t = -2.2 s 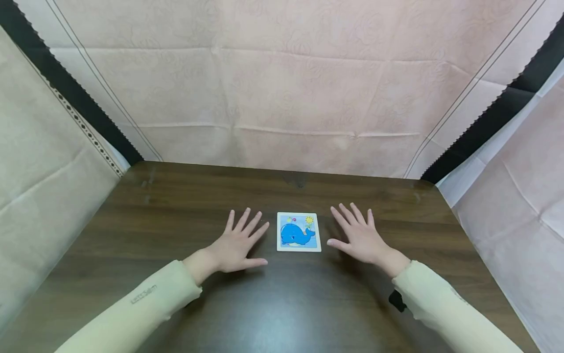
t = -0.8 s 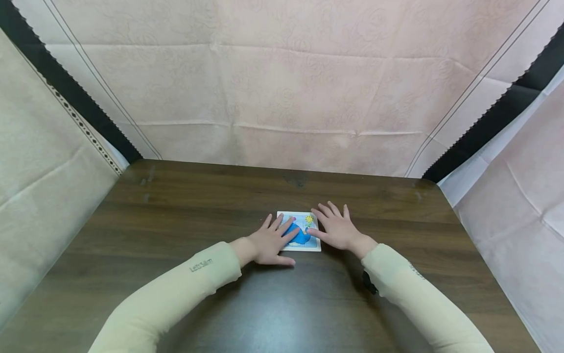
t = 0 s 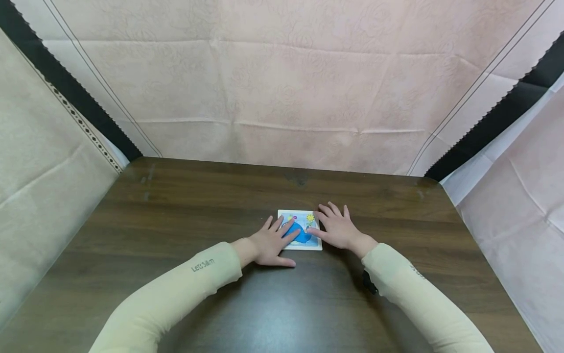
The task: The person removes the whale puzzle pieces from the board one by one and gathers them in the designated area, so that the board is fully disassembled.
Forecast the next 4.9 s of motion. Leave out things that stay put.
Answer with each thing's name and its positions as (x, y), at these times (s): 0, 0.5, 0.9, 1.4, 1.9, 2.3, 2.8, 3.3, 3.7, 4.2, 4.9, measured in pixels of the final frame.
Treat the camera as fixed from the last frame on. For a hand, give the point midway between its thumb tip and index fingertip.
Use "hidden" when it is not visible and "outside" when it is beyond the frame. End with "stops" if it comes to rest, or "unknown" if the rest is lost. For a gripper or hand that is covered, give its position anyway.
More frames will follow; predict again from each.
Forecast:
yellow sun corner puzzle piece: (310, 218) (310, 218) (310, 218) (311, 217) (310, 217) (309, 217) (309, 216) (309, 216) (308, 216) (308, 213) (332, 208)
right hand: (308, 221) (307, 216) (310, 207) (311, 208) (310, 214) (309, 215) (310, 214) (309, 213) (308, 213) (308, 210) (334, 205)

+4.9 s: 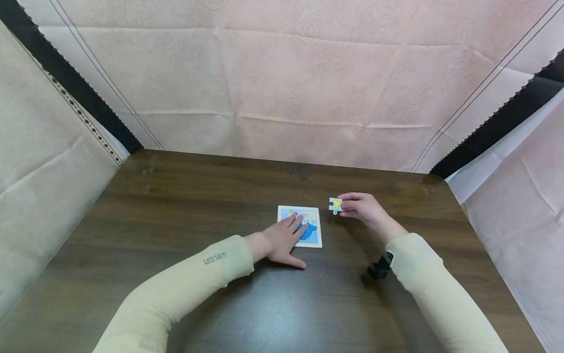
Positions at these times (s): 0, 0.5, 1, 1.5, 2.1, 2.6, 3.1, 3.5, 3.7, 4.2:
yellow sun corner puzzle piece: (336, 205) (357, 206) (371, 213) (371, 219) stops
right hand: (337, 201) (358, 203) (370, 210) (370, 216) (370, 213) (342, 200) (312, 201) (307, 205) stops

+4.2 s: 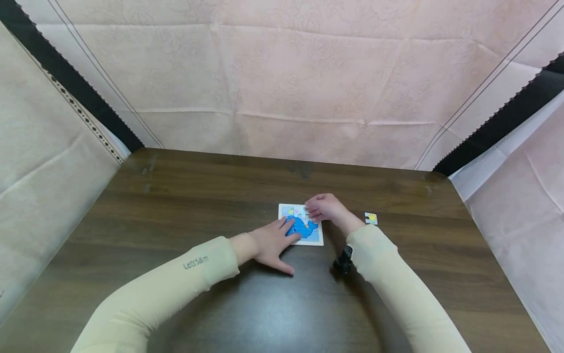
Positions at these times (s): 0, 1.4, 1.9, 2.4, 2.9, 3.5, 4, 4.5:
pale blue puzzle piece with pink spot: (300, 211) (300, 210) (315, 207) (335, 205) (345, 212) (352, 214) stops
right hand: (304, 204) (302, 208) (318, 203) (337, 201) (347, 208) (355, 210) (359, 207) (351, 203)

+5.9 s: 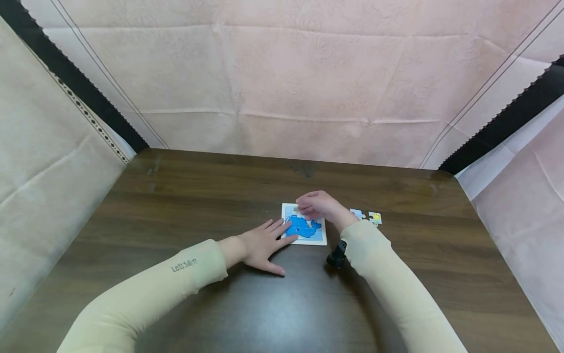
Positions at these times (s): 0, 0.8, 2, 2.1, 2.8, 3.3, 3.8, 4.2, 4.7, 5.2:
light blue corner puzzle piece: (290, 210) (290, 209) (309, 203) (311, 203) (329, 206) (330, 210) (329, 212) (329, 212) (329, 212) hidden
right hand: (296, 201) (292, 203) (311, 199) (313, 199) (331, 201) (332, 207) (334, 205) (332, 200) (323, 204) (313, 210)

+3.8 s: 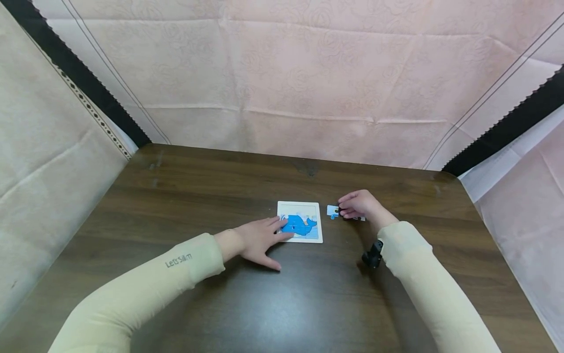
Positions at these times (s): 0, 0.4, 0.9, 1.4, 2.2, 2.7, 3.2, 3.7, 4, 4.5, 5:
right hand: (337, 204) (335, 199) (326, 204) (316, 209) (309, 210) (306, 213) (306, 217) stops

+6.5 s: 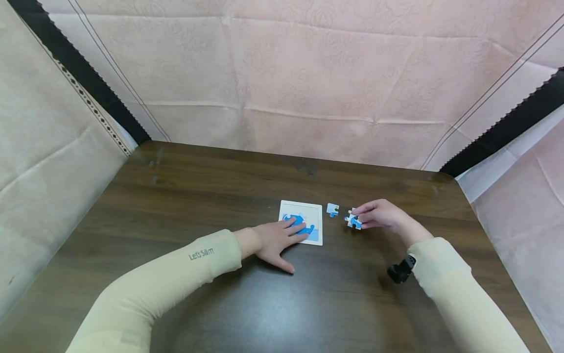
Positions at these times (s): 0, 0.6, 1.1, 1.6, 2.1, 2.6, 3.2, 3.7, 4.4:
blue whale tail puzzle piece: (354, 221) (376, 227) (378, 234) (376, 235) (376, 235) (376, 235) hidden hidden hidden
right hand: (353, 217) (375, 223) (377, 229) (375, 223) (360, 215) (326, 209) (305, 211) (300, 211) (300, 208)

